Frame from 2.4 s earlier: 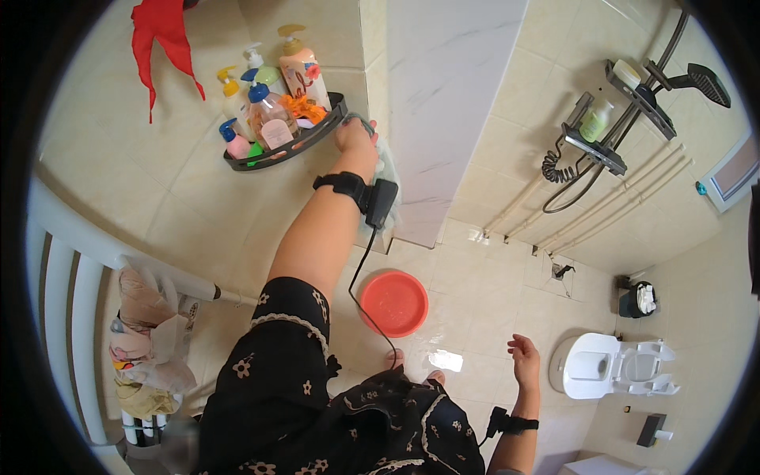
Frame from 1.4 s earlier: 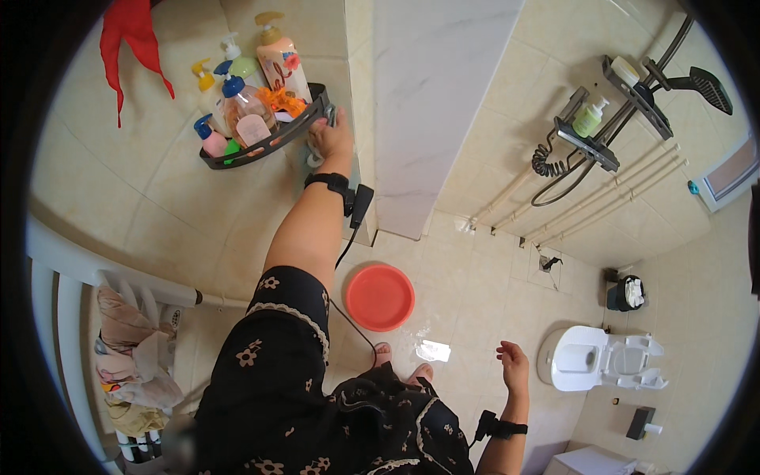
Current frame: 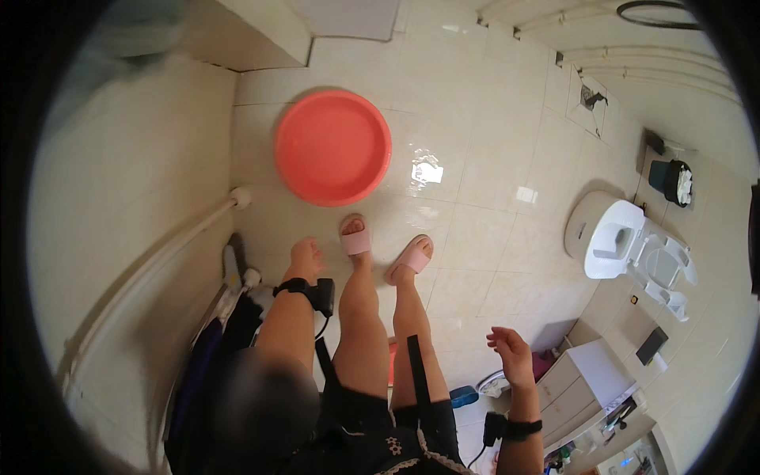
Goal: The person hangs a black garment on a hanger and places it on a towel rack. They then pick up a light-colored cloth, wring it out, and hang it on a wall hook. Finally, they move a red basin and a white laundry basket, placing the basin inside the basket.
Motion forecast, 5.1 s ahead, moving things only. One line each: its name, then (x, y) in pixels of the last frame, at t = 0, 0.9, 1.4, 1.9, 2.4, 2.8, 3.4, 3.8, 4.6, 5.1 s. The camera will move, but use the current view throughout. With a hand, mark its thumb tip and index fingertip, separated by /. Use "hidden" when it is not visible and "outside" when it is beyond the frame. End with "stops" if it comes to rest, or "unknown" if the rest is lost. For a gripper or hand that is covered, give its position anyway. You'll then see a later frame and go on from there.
red plastic basin: (334, 147) (332, 147) (357, 130) (337, 153) (408, 166) (509, 278) (463, 391) (499, 376) (526, 315) (527, 322)
red plastic basin: (392, 362) (392, 362) (392, 362) (392, 362) (392, 362) (392, 362) (392, 362) (392, 362) (389, 350) (419, 381)
left hand: (313, 236)/(315, 241) (314, 196)/(315, 199) (341, 149)/(320, 147) (290, 164)/(272, 152) (350, 196)/(339, 191) (514, 293)/(498, 281) (484, 406)/(477, 397) (522, 406)/(519, 397) (547, 356)/(545, 349) (543, 361)/(542, 352)
right hand: (499, 340)/(494, 330) (503, 332)/(500, 322) (503, 356)/(500, 346) (508, 383)/(507, 373) (518, 438)/(521, 428) (478, 461)/(480, 453) (430, 473)/(429, 465) (405, 442)/(404, 435) (369, 350)/(354, 336) (396, 386)/(396, 382)

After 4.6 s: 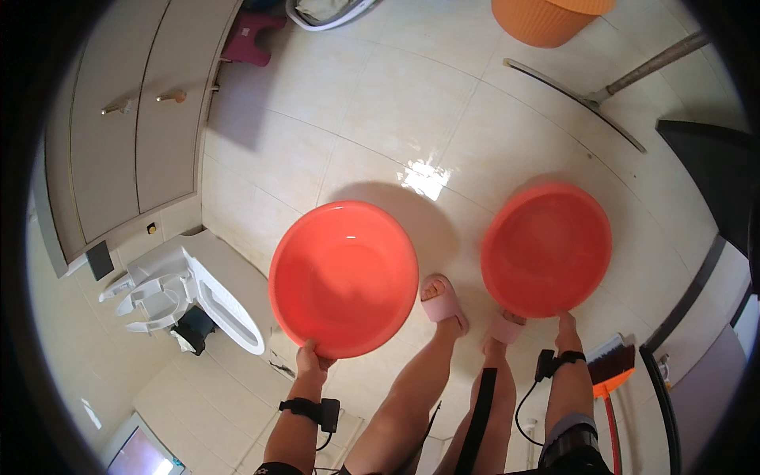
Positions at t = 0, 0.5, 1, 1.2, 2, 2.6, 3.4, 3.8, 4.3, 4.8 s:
red plastic basin: (343, 279) (339, 290) (388, 280) hidden hidden hidden hidden hidden hidden hidden
red plastic basin: (546, 249) (534, 226) (395, 265) (357, 270) (295, 173) (300, 150) (315, 133) (290, 107) stops
cream cloth: (323, 7) (323, 7) (323, 7) (323, 7) (323, 7) (323, 7) outside outside outside outside
left hand: (314, 335)/(320, 333) (320, 345)/(326, 343) (336, 362)/(345, 350) (309, 369)/(323, 356) (224, 323)/(250, 302) (285, 229)/(289, 231) (303, 196)/(300, 201) (293, 154)/(273, 129) (323, 129)/(317, 111) (320, 130)/(318, 110)
right hand: (554, 306)/(559, 310) (560, 293)/(556, 292) (511, 324)/(508, 322) (479, 332)/(477, 316) (389, 121)/(407, 96) (421, 7)/(433, 4) outside outside outside outside

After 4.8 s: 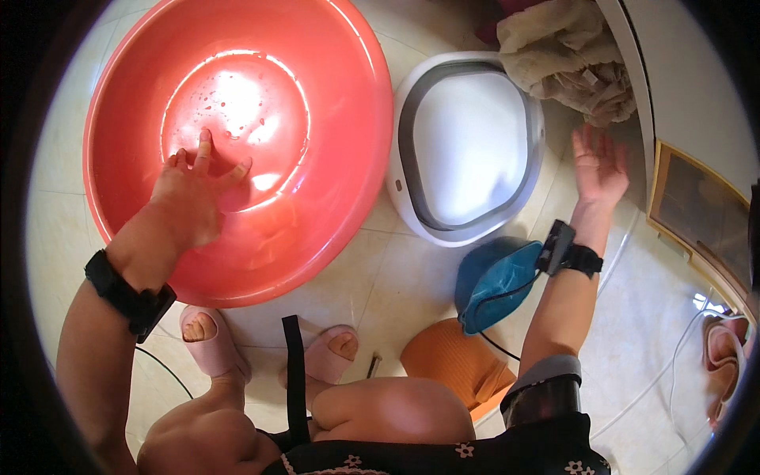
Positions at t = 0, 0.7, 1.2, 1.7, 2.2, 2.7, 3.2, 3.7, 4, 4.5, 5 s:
red plastic basin: (237, 142) (237, 142) (237, 142) (237, 142) (237, 142) (237, 142) (237, 142) (417, 143) (430, 159) (488, 123) (534, 97)
white and grey collapsible basin: (468, 148) (462, 144) (472, 199) (346, 197) (179, 103) (79, 100) (152, 106) (208, 141) (209, 161) (237, 185) (620, 106)
small teal basin: (496, 283) (496, 283) (496, 283) (496, 283) (504, 292) (523, 167) (320, 162) hidden hidden hidden hidden
left hand: (208, 213)/(243, 163) (199, 200)/(223, 149) (122, 172)/(134, 142) (114, 241)/(162, 167) unknown
right hand: (618, 147)/(606, 130) (487, 220)/(492, 220) (508, 272)/(503, 263) (485, 273)/(484, 246) (480, 271)/(509, 270) (488, 286)/(487, 271) (414, 269)/(392, 221) (401, 225)/(408, 180) (413, 213)/(387, 176) (498, 193)/(471, 171) (616, 234)/(604, 209)

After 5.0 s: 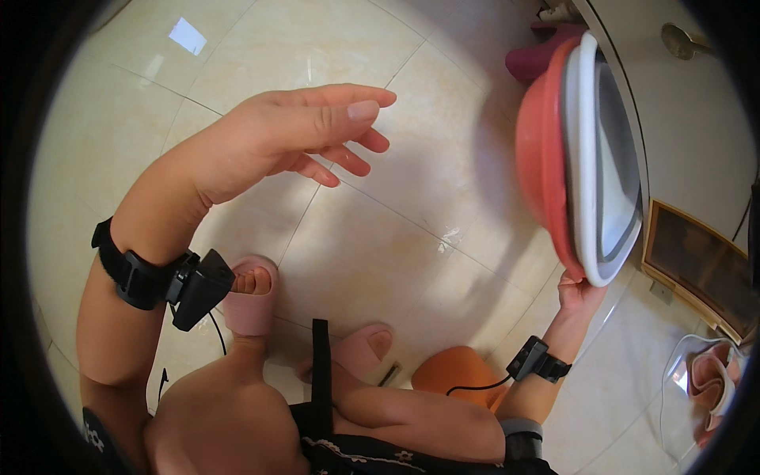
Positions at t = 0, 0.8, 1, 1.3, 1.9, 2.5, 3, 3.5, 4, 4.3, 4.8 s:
red plastic basin: (537, 154) (531, 84) (528, 65) (523, 38) stops
red plastic basin: (556, 157) (534, 81) (526, 61) (511, 30) (511, 30) (511, 30) (511, 30) (511, 30) hidden hidden hidden
white and grey collapsible basin: (603, 160) (485, 105) (464, 65) (531, 17) (531, 17) (531, 17) (531, 17) (531, 17) hidden hidden hidden
cream cloth: (604, 158) (604, 158) (604, 158) (604, 158) (595, 151) (589, 172) (546, 263) (587, 306) (563, 281) (543, 269) (542, 280)
blue basin of laundry: hidden hidden hidden hidden hidden hidden (574, 214) (600, 268) stops
left hand: (369, 101)/(387, 106) (313, 158)/(316, 144) (285, 156)/(289, 145) (274, 151)/(278, 143) (218, 169)/(221, 160) (172, 190)/(171, 183) (347, 204)/(346, 183) (535, 320)/(541, 293) (502, 288)/(506, 277) (500, 268)/(500, 260) (490, 284)/(489, 277)
right hand: (605, 256)/(597, 239) (562, 200)/(546, 186) (538, 148)/(525, 140) (570, 110)/(568, 105) (595, 170)/(617, 169) (589, 191)/(601, 190) (530, 306)/(534, 294) (614, 308)/(610, 295) (624, 294)/(639, 291) (535, 293)/(548, 264) (534, 286)/(540, 260)

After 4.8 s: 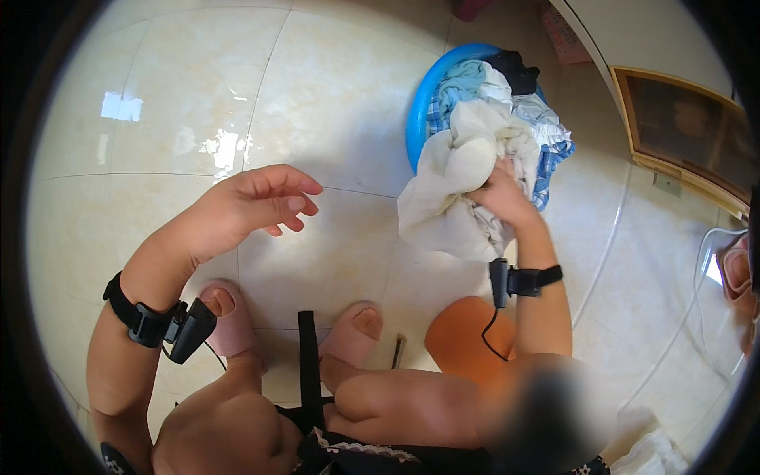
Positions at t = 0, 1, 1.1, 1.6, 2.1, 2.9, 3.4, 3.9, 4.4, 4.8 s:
cream cloth: (468, 180) (497, 162) (496, 161) (494, 156) (497, 145) (498, 157) (508, 147) (476, 146) (263, 138) (322, 179)
right hand: (464, 190)/(463, 160) (468, 191)/(469, 166) (469, 188)/(470, 162) (478, 254)/(472, 207) (466, 174)/(477, 161) (410, 249)/(408, 240) (499, 185)/(506, 164) (508, 160)/(499, 143) (424, 221)/(427, 140) (411, 147)/(416, 114)

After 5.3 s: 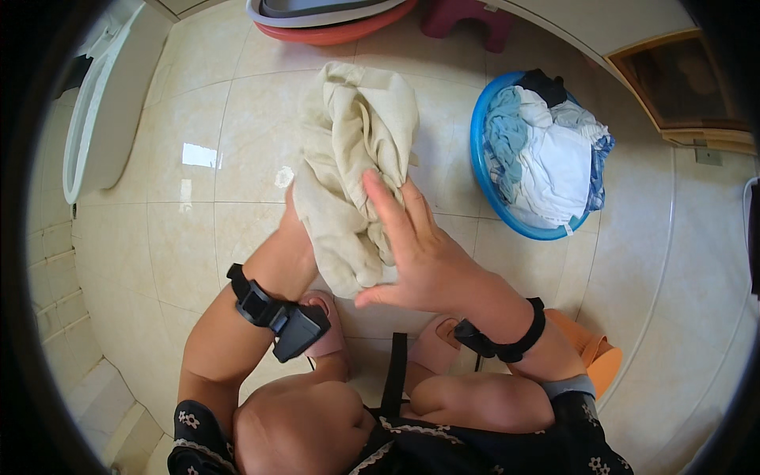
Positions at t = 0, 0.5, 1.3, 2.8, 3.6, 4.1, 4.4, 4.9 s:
cream cloth: (356, 176) (518, 141) (556, 155) hidden hidden hidden hidden hidden
blue basin of laundry: (539, 154) (539, 154) (544, 141) (516, 83) hidden hidden hidden hidden
left hand: (329, 144)/(364, 127) (428, 223)/(440, 199) (367, 211)/(381, 209) (281, 199)/(288, 198) (211, 143)/(235, 132) (110, 242)/(128, 209) (110, 315)/(117, 294) (150, 342)/(157, 325)
right hand: (369, 281)/(375, 173) (544, 170)/(558, 143) (537, 216)/(541, 185) (537, 200)/(540, 196) (536, 331)/(536, 325) (550, 222)/(550, 209) (517, 211)/(518, 197) (489, 167)/(488, 153)

